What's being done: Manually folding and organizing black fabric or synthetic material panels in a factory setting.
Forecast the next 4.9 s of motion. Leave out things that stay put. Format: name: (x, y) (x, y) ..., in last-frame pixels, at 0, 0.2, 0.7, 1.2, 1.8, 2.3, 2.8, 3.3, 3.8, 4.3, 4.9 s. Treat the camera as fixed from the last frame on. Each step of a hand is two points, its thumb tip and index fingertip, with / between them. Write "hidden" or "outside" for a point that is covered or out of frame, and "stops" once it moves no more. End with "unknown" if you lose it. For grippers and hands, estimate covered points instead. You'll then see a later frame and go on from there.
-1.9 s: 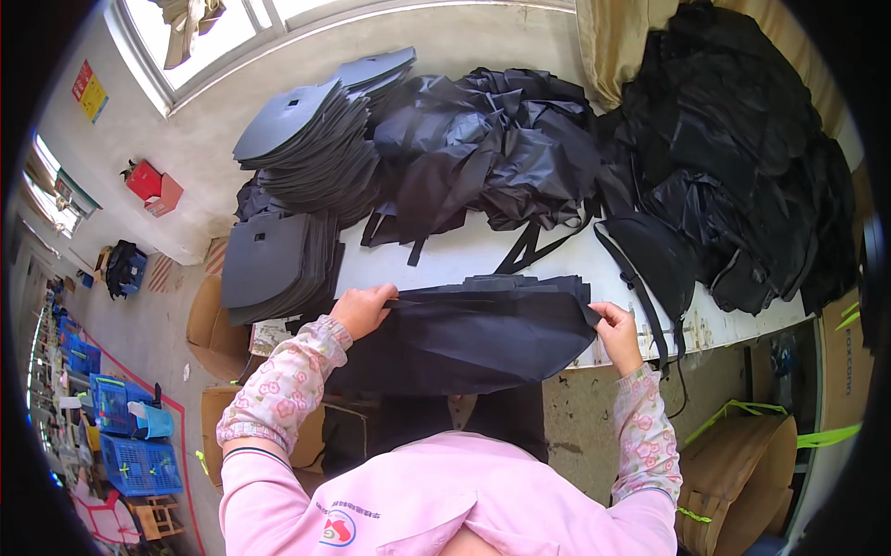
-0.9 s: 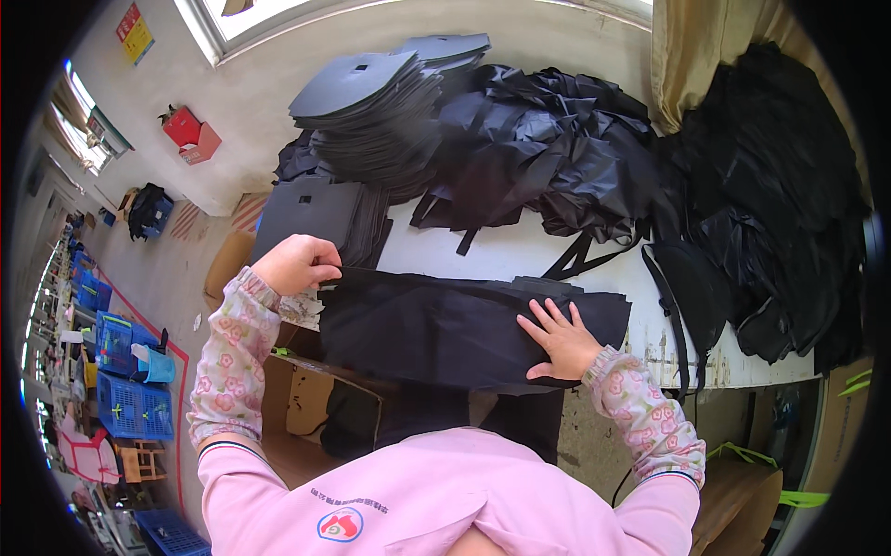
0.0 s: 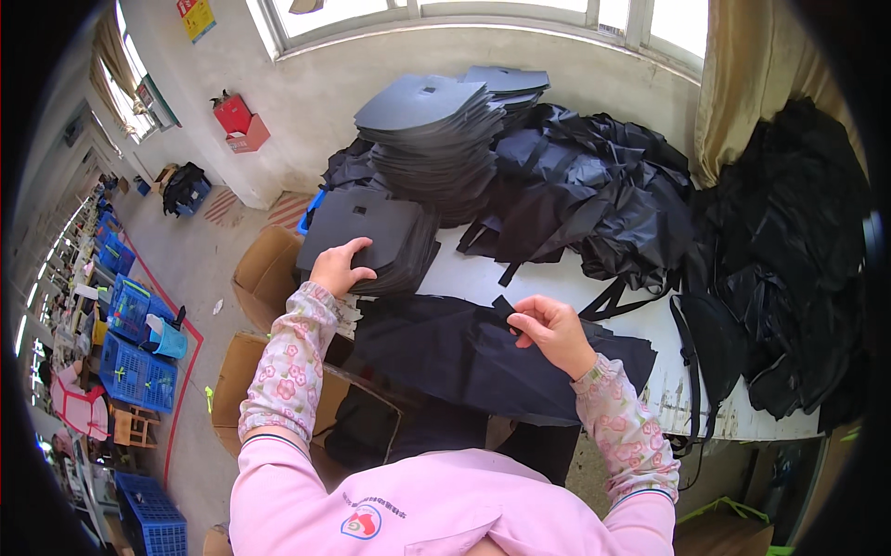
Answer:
black fabric panel with strap: (487, 359) (496, 359) (529, 391) (465, 384) (486, 371) stops
gray foam pad with square hole: (359, 229) (362, 221) (529, 331) (532, 356) (581, 377) stops
black fabric panel with strap: hidden hidden hidden hidden hidden hidden hidden (629, 248) (623, 210) (618, 258) (503, 401)
left hand: (371, 274)/(367, 240) (372, 259)/(378, 231) (449, 386)/(483, 354) (515, 333)/(512, 325) (441, 300)/(442, 268) (551, 357)/(572, 338) (567, 344)/(595, 310) (544, 361)/(566, 321) (588, 194)/(581, 156) (581, 290)/(582, 198) (356, 319)/(369, 314)
right hand: (515, 318)/(512, 317) (518, 316)/(519, 314) (534, 309)/(535, 305) (540, 350)/(524, 334) (588, 355)/(592, 324) (583, 358)/(591, 326) (582, 349)/(591, 320) (640, 244)/(644, 233) (686, 200)/(691, 174) (659, 229)/(683, 235) (623, 515)/(622, 499)

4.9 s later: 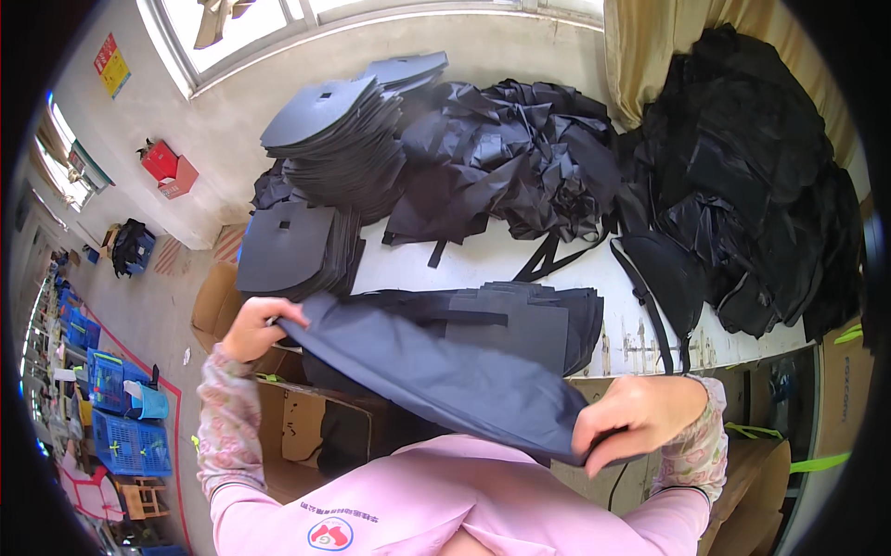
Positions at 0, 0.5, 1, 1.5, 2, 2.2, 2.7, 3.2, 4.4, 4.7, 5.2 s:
black fabric panel with strap: (439, 378) (448, 348) (446, 352) (435, 360) (437, 349) (440, 354) (496, 378) (494, 371) (421, 362) stops
gray foam pad with square hole: (285, 249) (285, 249) (285, 249) (285, 249) (281, 238) (400, 276) (448, 317) (441, 338) (504, 356) (506, 353) (517, 357)
left hand: (294, 331)/(304, 323) (351, 319)/(340, 313) (299, 332)/(301, 317) (373, 294)/(358, 269) (297, 273)/(298, 249) (344, 320)/(358, 285) (392, 389)/(426, 356) (440, 310)/(441, 299) (490, 328)/(507, 307) (489, 329)/(513, 305) (500, 353)/(526, 304)
right hand: (592, 472)/(586, 455) (556, 324)/(559, 315) (504, 386)/(492, 337) (410, 327)/(400, 304) (435, 312)/(435, 310) (438, 286)/(442, 283) (461, 293)/(461, 283) (467, 326)/(443, 316) (525, 332)/(515, 288) (526, 324)/(516, 287) (532, 305)/(533, 274)

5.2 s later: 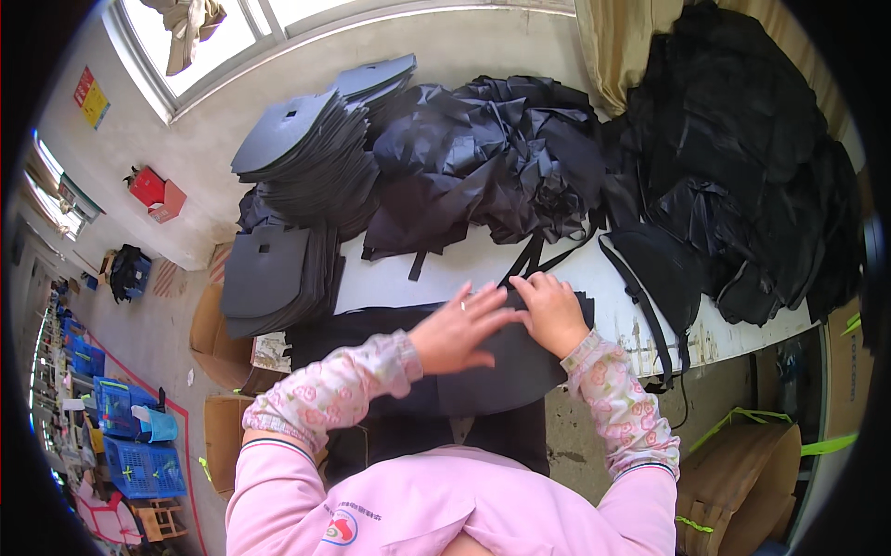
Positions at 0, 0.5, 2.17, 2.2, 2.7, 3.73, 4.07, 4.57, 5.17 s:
black fabric panel with strap: (425, 215) (425, 214) (293, 240) (297, 237) (352, 252) (370, 411) (409, 393) (444, 362) (419, 363)
left hand: (485, 364)/(508, 313) (445, 311)/(440, 278) (354, 219)/(299, 166) (372, 222)/(312, 166) (366, 242)/(344, 194) (266, 343)/(271, 333) (293, 352)/(289, 343) (335, 326)/(326, 320) (300, 335)/(291, 351)
right hand: (516, 312)/(514, 280) (466, 203)/(465, 196) (481, 152)/(419, 96) (490, 156)/(429, 100) (502, 213)/(477, 203) (660, 390)/(660, 383) (578, 355)/(590, 345) (527, 354)/(524, 323) (464, 373)/(449, 311)

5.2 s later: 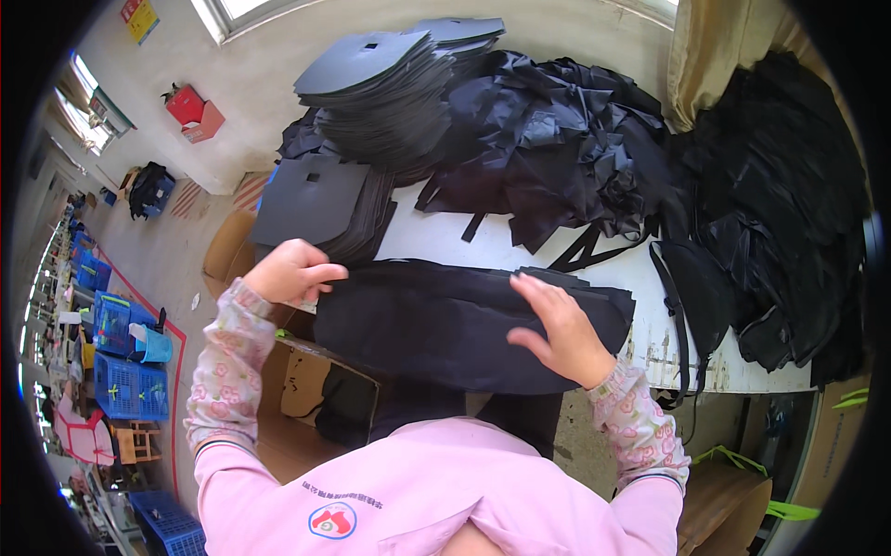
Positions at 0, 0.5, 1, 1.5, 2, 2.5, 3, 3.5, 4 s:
black fabric panel with strap: (462, 328) (447, 330) (456, 329) (480, 357) (537, 366) (427, 326) (439, 346) stops
gray foam pad with square hole: (310, 202) (308, 202) (380, 192) (492, 294) (479, 335) (531, 334) (523, 347) (526, 347) (540, 335)
left hand: (345, 275)/(330, 291) (330, 247)/(312, 212) (337, 242)/(344, 216) (411, 357)/(446, 330) (476, 294)/(483, 287) (259, 247)/(255, 243) (521, 319)/(540, 296) (529, 314)/(554, 287) (510, 375)/(538, 330)
right hand: (511, 348)/(513, 281) (475, 290)/(473, 297) (480, 280)/(483, 280) (507, 287)/(510, 277) (514, 307)/(488, 303) (561, 307)/(554, 278) (551, 327)/(545, 277) (556, 325)/(555, 279) (560, 223)/(578, 197)

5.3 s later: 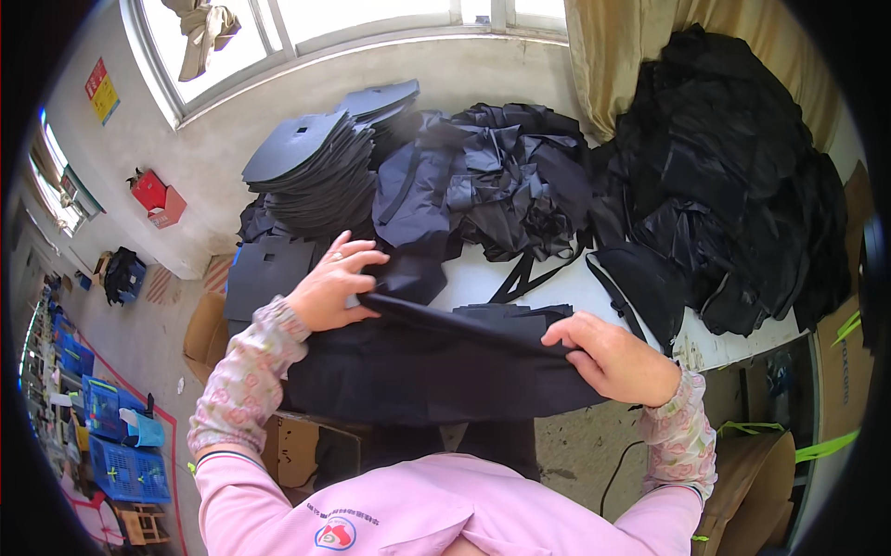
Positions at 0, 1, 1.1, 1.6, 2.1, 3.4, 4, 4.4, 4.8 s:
black fabric panel with strap: (445, 354) (427, 370) (426, 369) (408, 371) (370, 378) (431, 399) (437, 389) (486, 384) (391, 374)
gray foam pad with square hole: (267, 275) (267, 275) (267, 275) (267, 275) (267, 275) (393, 328) (400, 344) (410, 345) (482, 365)
left hand: (370, 324)/(360, 302) (337, 362)/(327, 335) (330, 363)/(323, 338) (263, 336)/(272, 321) (297, 312)/(268, 274) (365, 396)/(389, 362) (397, 340)/(396, 326) (394, 330)/(388, 323) (233, 321)/(231, 321)
right hand: (576, 360)/(551, 343) (495, 364)/(483, 334) (484, 395)/(468, 350) (491, 393)/(468, 343) (395, 331)/(391, 324) (431, 308)/(430, 302) (419, 341)/(407, 328) (434, 342)/(419, 318) (500, 328)/(486, 308)

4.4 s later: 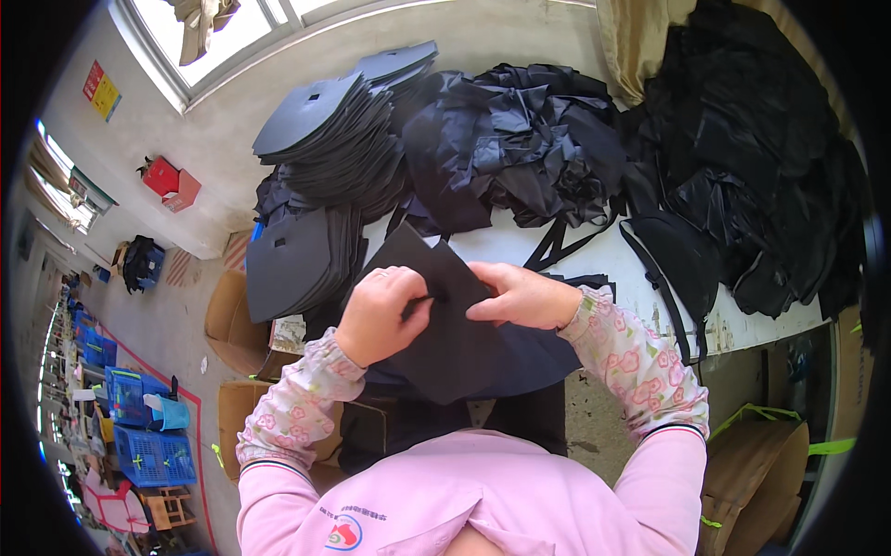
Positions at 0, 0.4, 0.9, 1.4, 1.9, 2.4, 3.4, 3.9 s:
black fabric panel with strap: (522, 361) (419, 348) (420, 360) stops
gray foam pad with square hole: (443, 322) (517, 340) (513, 346) (519, 345) (510, 334) (508, 325) stops
black fabric panel with strap: (443, 167) (443, 167) (443, 167) (443, 167) (443, 167) (443, 167) (485, 364) (478, 391)
left hand: (424, 303)/(417, 296) (250, 300)/(249, 300) (476, 312)/(482, 281) (495, 325)/(514, 302) (502, 282)/(507, 237) (489, 362)/(506, 330) (373, 352)/(371, 315) (497, 401)/(511, 361)
right hand: (467, 316)/(450, 289) (533, 298)/(519, 277) (530, 324)/(512, 282) (534, 317)/(515, 281) (535, 306)/(522, 273) (464, 219)/(467, 206) (636, 360)/(625, 356) (600, 370)/(580, 366)

